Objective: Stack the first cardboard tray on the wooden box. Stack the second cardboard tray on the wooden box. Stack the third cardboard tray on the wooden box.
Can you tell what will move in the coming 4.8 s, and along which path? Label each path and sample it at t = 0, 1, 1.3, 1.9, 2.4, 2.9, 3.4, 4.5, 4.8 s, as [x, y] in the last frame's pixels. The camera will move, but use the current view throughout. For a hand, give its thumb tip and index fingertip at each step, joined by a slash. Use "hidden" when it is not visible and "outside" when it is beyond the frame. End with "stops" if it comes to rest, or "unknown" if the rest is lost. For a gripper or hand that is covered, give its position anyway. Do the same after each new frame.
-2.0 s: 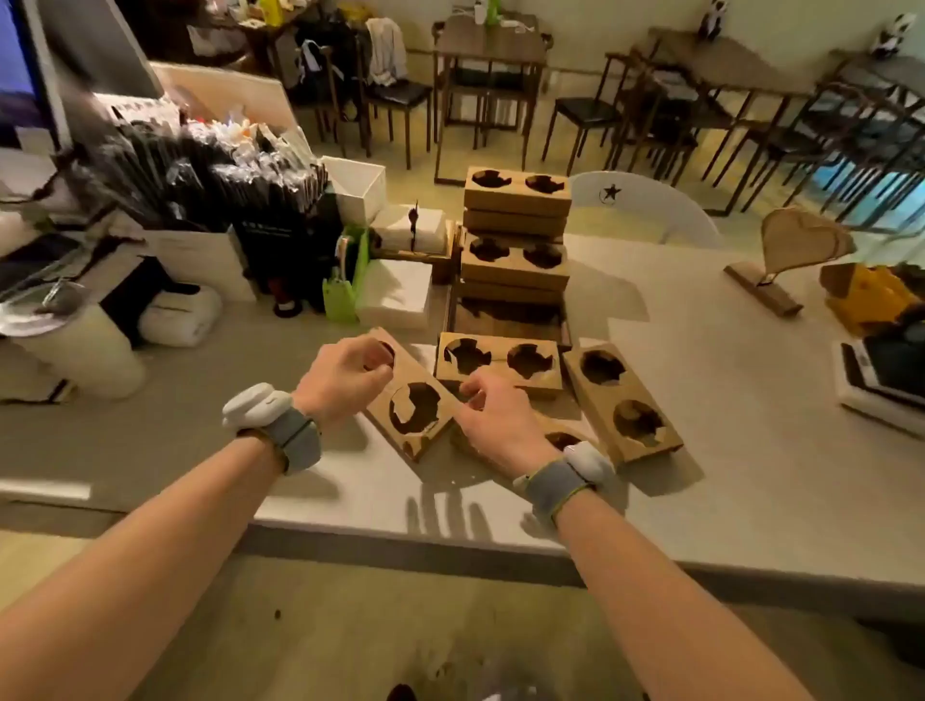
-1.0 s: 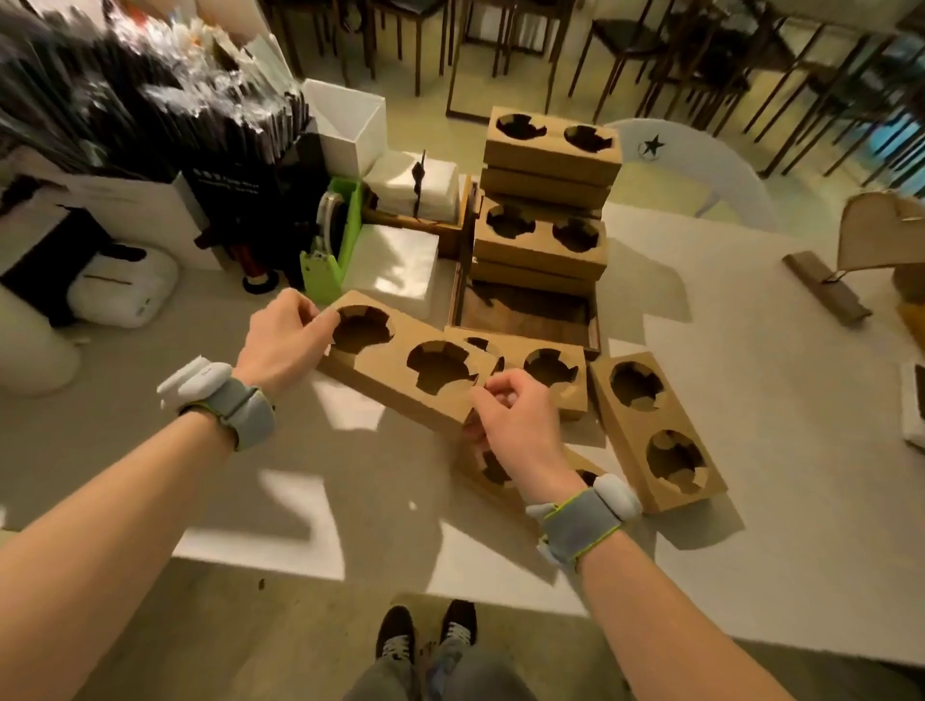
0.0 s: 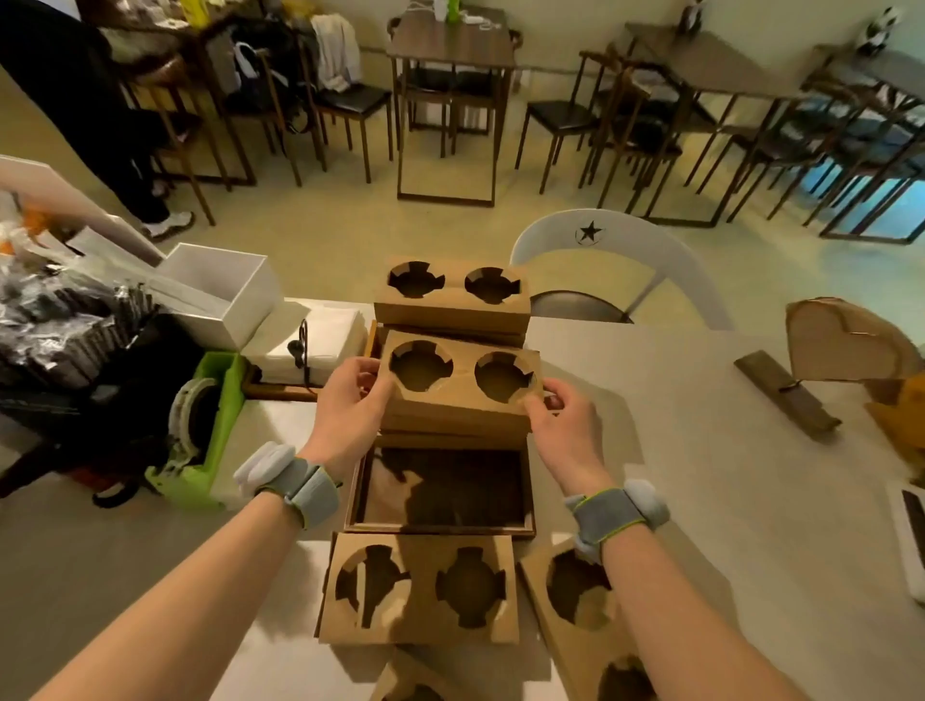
brown two-hole cardboard cup tray: [460, 382] [457, 404] stops
brown two-hole cardboard cup tray: [419, 588] [419, 588] [423, 588] [429, 541] [461, 376] [463, 365] [465, 365] stops
brown two-hole cardboard cup tray: [415, 684] [415, 684] [415, 684] [415, 684] [415, 684] [415, 684] [415, 684] outside [453, 664]
left hand: [393, 368]/[389, 361] [335, 458]/[339, 454] [335, 551]/[329, 546] [342, 534]/[333, 508] [377, 368]/[371, 342] [389, 348]/[379, 325] [370, 369]/[358, 343] outside/[378, 697] [363, 629]/[367, 611]
right hand: [532, 391]/[532, 378] [530, 468]/[528, 461] [515, 560]/[511, 558] [525, 548]/[531, 525] [540, 383]/[545, 362] [531, 369]/[536, 351] [548, 379]/[567, 358] outside outside/[571, 685]

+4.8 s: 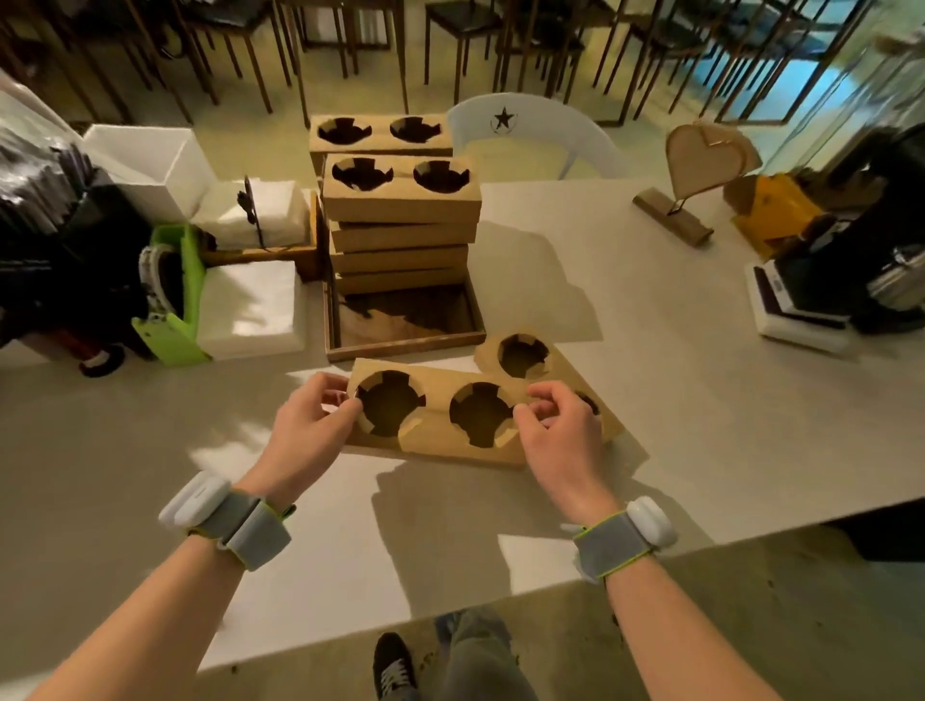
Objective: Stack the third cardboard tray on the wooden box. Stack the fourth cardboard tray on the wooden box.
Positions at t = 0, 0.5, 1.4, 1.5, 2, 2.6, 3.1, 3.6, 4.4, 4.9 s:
brown two-hole cardboard cup tray: [435, 412] [394, 159] [379, 120] stops
brown two-hole cardboard cup tray: [546, 373] [546, 373] [546, 373] [546, 373] [546, 373] [546, 373] [556, 404] [550, 301] [406, 149] [403, 158]
left hand: [361, 389]/[361, 383] [306, 144]/[309, 141] [309, 111]/[308, 107] [311, 115]/[310, 113] [292, 78]/[285, 77] [516, 273]/[520, 280] [511, 357]/[507, 341] [479, 272]/[472, 259] [322, 162]/[317, 140] [323, 170]/[314, 146]
right hand: [518, 401]/[521, 391] [476, 123]/[473, 107] [438, 93]/[444, 84] [440, 97]/[445, 87] [468, 93]/[474, 92] [617, 309]/[616, 312] [621, 425]/[621, 435] [618, 295]/[631, 286] [474, 135]/[470, 121] [470, 144]/[468, 131]

